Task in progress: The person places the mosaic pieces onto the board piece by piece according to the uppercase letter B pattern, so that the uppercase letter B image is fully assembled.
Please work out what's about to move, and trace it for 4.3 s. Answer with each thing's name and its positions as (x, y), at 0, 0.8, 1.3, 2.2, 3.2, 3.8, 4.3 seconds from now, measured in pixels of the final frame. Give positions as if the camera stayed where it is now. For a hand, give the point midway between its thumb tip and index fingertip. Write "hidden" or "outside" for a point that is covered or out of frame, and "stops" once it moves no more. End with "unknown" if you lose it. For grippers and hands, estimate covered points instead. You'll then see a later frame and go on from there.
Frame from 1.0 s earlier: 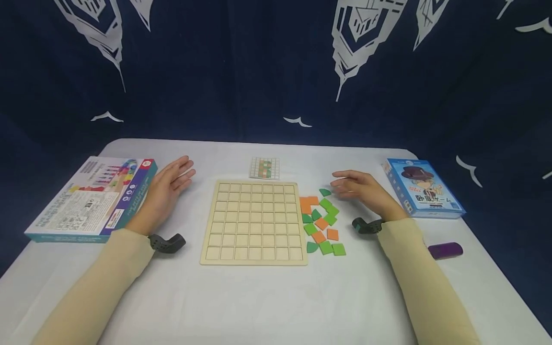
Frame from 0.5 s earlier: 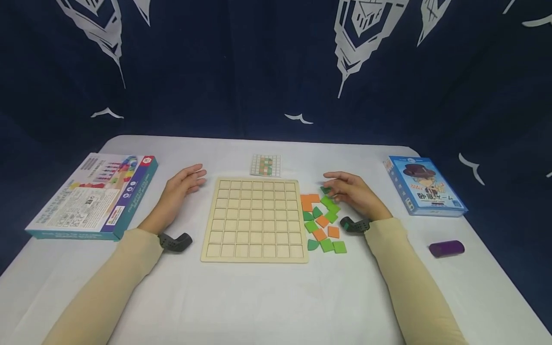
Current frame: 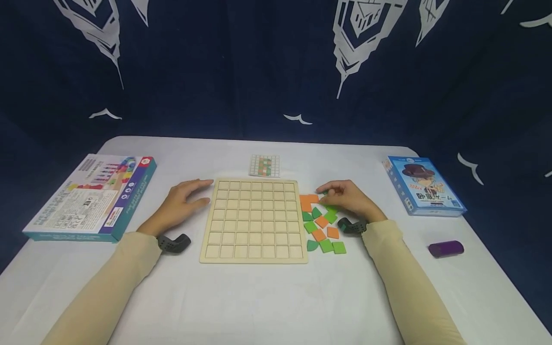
orange square tile: (313, 198) (316, 197) (316, 193) (296, 185) (265, 183) (249, 185) (247, 193)
right hand: (325, 197) (325, 199) (323, 195) (305, 187) (273, 183) (258, 186) (254, 193)

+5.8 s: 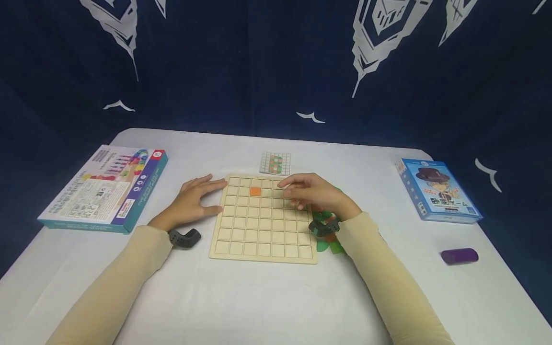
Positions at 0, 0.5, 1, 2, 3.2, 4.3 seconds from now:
right hand: (287, 191) (323, 187) (345, 183) (349, 193) (343, 201) (344, 196)

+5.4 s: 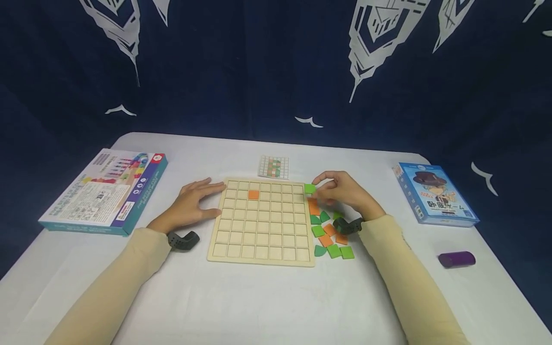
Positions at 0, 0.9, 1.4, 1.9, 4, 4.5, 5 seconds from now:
light green square tile: (310, 189) (282, 188) (271, 192) (266, 194) stops
right hand: (320, 191) (290, 189) (279, 193) (274, 195) (330, 179) (340, 180) (340, 188)

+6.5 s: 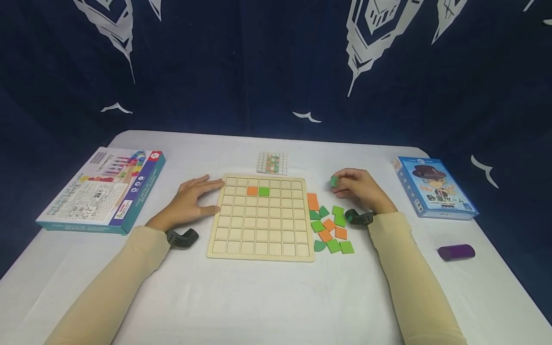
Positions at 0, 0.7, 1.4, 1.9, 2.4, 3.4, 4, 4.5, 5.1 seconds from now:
dark green quarter-circle tile: (334, 182) (315, 181) (292, 185) (281, 187) (275, 191) stops
right hand: (340, 182) (322, 181) (300, 184) (288, 186) (282, 188) (281, 191) (295, 191) (326, 195) (340, 197)

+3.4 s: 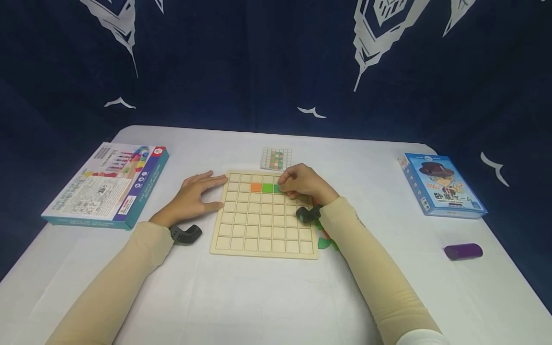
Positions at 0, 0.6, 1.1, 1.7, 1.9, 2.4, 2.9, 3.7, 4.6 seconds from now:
light green square tile: (343, 209) (343, 209) (343, 209) (343, 209) (343, 209) (343, 209) (341, 207) (341, 202) (316, 197)
right hand: (285, 188) (299, 188) (331, 192) (345, 194) (347, 196) (351, 207) (350, 208) (350, 205) (325, 199)

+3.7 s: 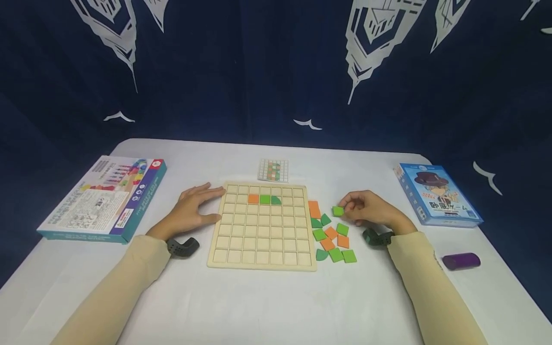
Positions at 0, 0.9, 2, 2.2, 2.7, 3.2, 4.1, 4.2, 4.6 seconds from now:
light green square tile: (338, 211) (313, 206) (272, 207) (267, 206) (255, 209) stops
right hand: (347, 214) (322, 209) (281, 209) (276, 209) (264, 210) (262, 211) (260, 212) (260, 212) (272, 203)

